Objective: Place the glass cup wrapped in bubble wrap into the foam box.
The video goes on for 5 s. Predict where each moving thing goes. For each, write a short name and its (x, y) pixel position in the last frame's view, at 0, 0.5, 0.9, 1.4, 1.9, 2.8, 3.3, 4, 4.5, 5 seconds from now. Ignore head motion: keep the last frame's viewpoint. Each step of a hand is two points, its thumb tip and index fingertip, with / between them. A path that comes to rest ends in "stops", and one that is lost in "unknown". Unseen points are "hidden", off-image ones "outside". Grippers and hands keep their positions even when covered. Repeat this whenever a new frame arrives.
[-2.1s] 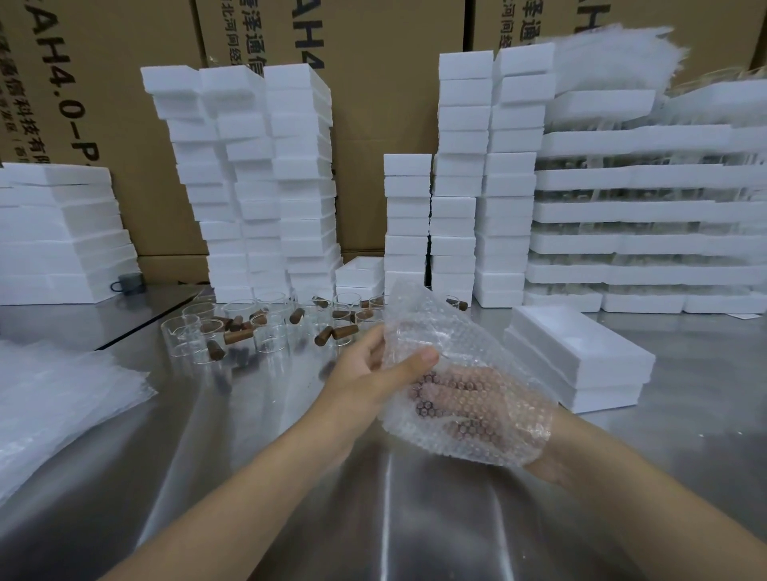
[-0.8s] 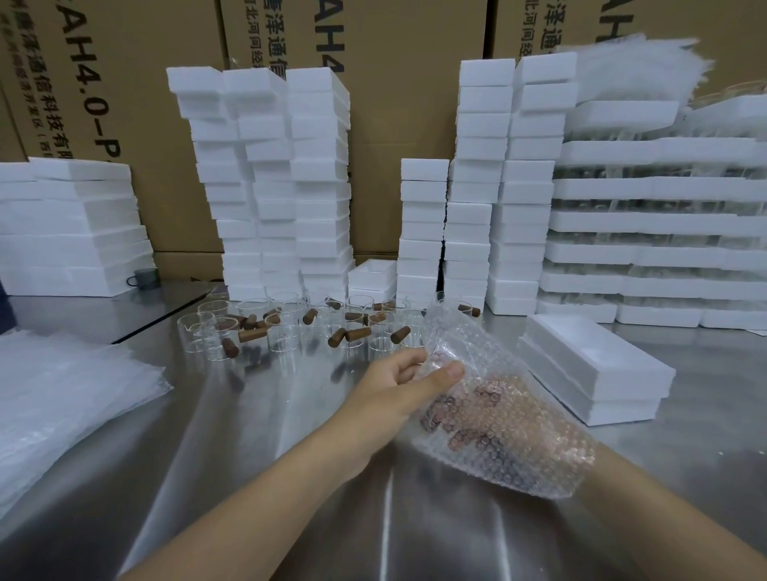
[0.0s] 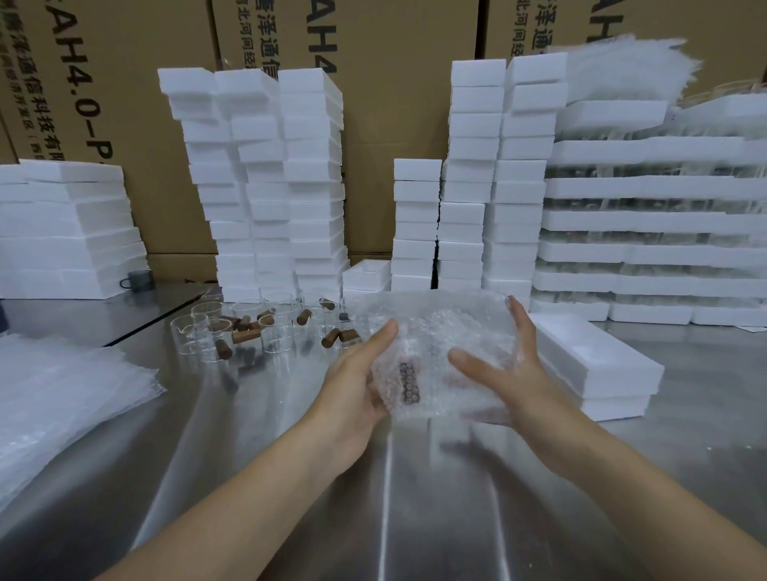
glass cup in bubble wrap: (434, 359) (429, 362) (423, 369) (429, 384) (418, 386) (410, 393) (397, 373) (413, 388) (413, 396) (410, 399)
left hand: (402, 327)/(410, 334) (428, 345)/(409, 350) (423, 345)/(431, 355) (421, 343)/(453, 372) (420, 346)/(459, 382) (404, 340)/(450, 392) (384, 328)/(430, 350) (418, 338)/(438, 353) (418, 344)/(451, 375) (415, 346)/(449, 377)
right hand: (449, 354)/(504, 288) (490, 361)/(480, 343) (454, 362)/(455, 344) (478, 385)/(462, 371) (444, 401)/(438, 389) (441, 373)/(420, 357) (420, 400)/(408, 359) (469, 352)/(464, 330) (453, 348)/(420, 337) (442, 362)/(434, 339)

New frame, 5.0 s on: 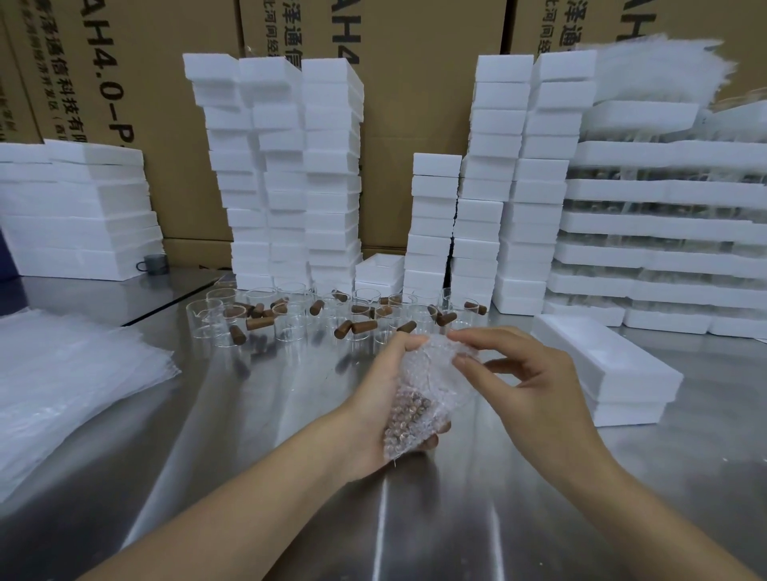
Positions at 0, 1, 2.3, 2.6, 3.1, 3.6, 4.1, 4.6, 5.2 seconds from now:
glass cup in bubble wrap: (425, 393) (469, 393) (441, 367) (428, 367) (418, 372) stops
white foam box base: (611, 357) (611, 357) (432, 414) (428, 413) (432, 407) stops
left hand: (432, 340)/(464, 373) (463, 361)/(460, 355) (446, 376)/(416, 366) (435, 377)/(403, 364) (424, 384)/(395, 363) (362, 363)/(376, 348) (359, 362)/(375, 366) (371, 351)/(380, 364) (389, 352)/(394, 355)
right hand: (459, 357)/(452, 334) (477, 334)/(441, 354) (470, 425)/(459, 415) (464, 402)/(472, 405) (470, 393)/(478, 377) (472, 392)/(472, 356) (472, 394)/(468, 367) (472, 387)/(462, 360) (467, 384)/(454, 371)

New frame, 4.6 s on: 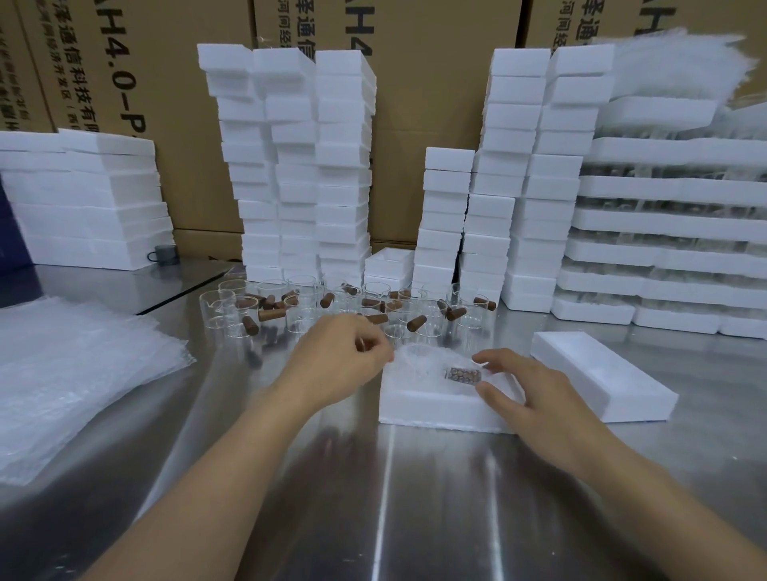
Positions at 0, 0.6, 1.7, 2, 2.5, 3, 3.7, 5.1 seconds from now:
white foam box lid: (604, 376) (604, 376) (585, 366) (561, 315) (497, 320) (472, 318) (457, 356) (452, 356)
left hand: (385, 344)/(394, 356) (402, 346)/(406, 348) (425, 374)/(422, 334) (433, 357)/(419, 303) (431, 304)/(421, 310) (398, 298)/(395, 290) (401, 338)/(397, 334) (400, 341)/(403, 336)
right hand: (485, 381)/(474, 354) (480, 378)/(466, 365) (579, 385)/(589, 368) (574, 331)/(575, 330) (584, 288)/(553, 277) (551, 313)/(555, 293) (508, 347)/(494, 333) (502, 353)/(496, 332)

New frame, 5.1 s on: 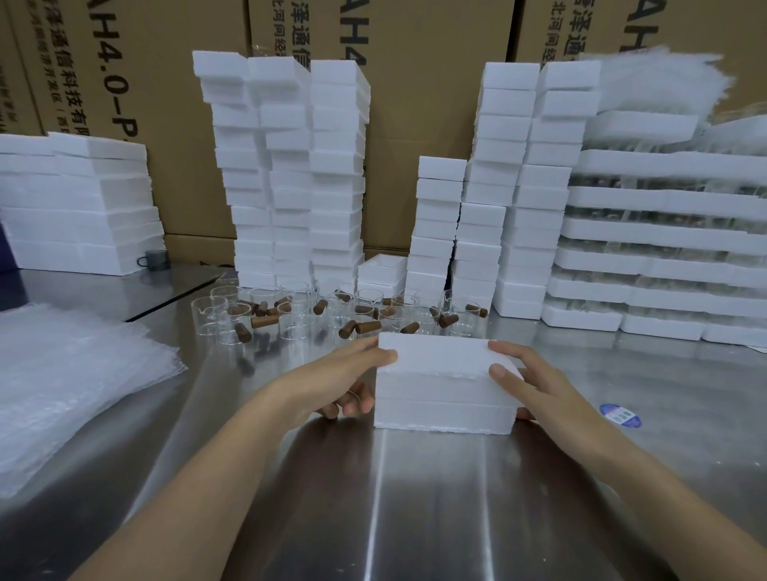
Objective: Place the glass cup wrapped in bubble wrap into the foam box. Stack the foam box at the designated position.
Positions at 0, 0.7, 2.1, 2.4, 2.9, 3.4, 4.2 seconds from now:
white foam box base: (445, 411) (446, 407) (445, 390) (450, 397) (427, 378) hidden hidden
white foam box lid: (447, 365) (448, 361) (448, 350) (452, 353) (440, 350) (476, 346) (460, 367)
left hand: (394, 348)/(397, 343) (401, 345)/(401, 338) (405, 316)/(400, 297) (416, 327)/(407, 304) (414, 319)/(388, 302) (459, 344)/(428, 316) (443, 337)/(442, 357)
right hand: (494, 360)/(488, 339) (494, 367)/(494, 341) (504, 358)/(484, 341) (507, 352)/(485, 343) (498, 358)/(493, 365) (484, 351)/(458, 345) (475, 360)/(457, 357)

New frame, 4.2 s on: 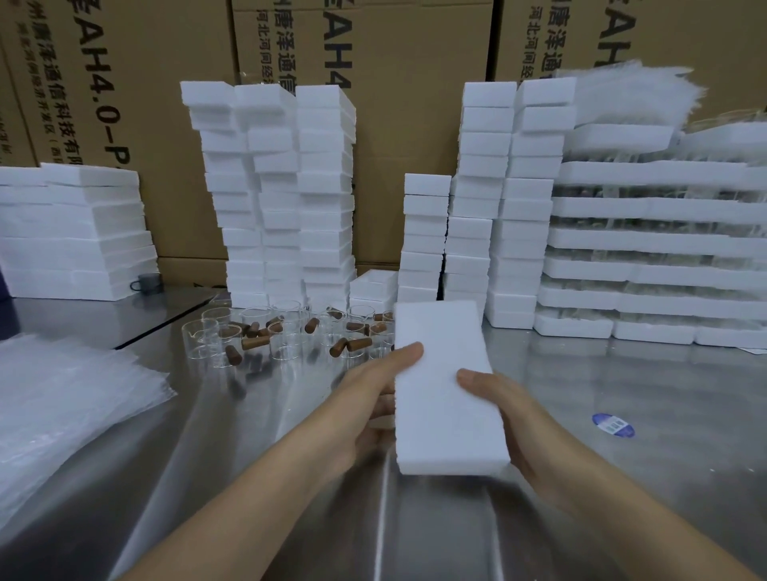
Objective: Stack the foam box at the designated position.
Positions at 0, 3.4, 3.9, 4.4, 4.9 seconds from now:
white foam box lid: (446, 385) hidden hidden hidden (431, 141)

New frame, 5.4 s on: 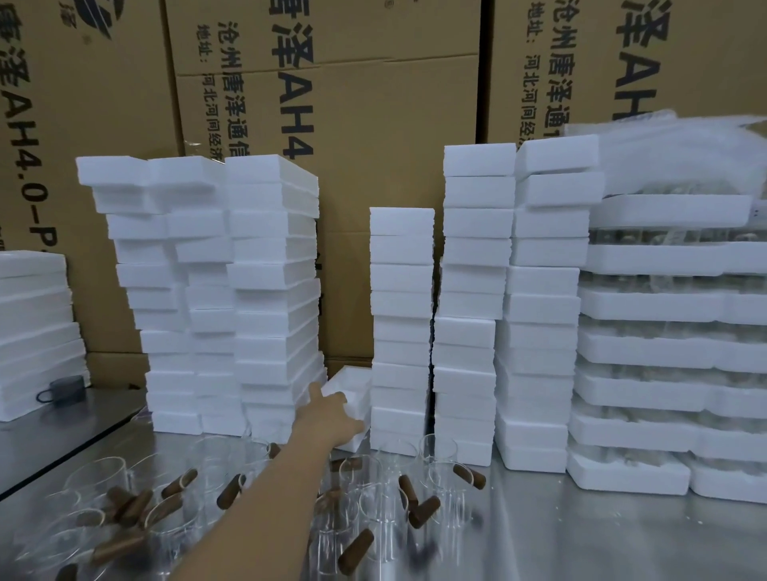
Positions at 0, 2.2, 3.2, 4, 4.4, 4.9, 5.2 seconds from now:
white foam box half: (349, 436) hidden outside outside outside outside outside

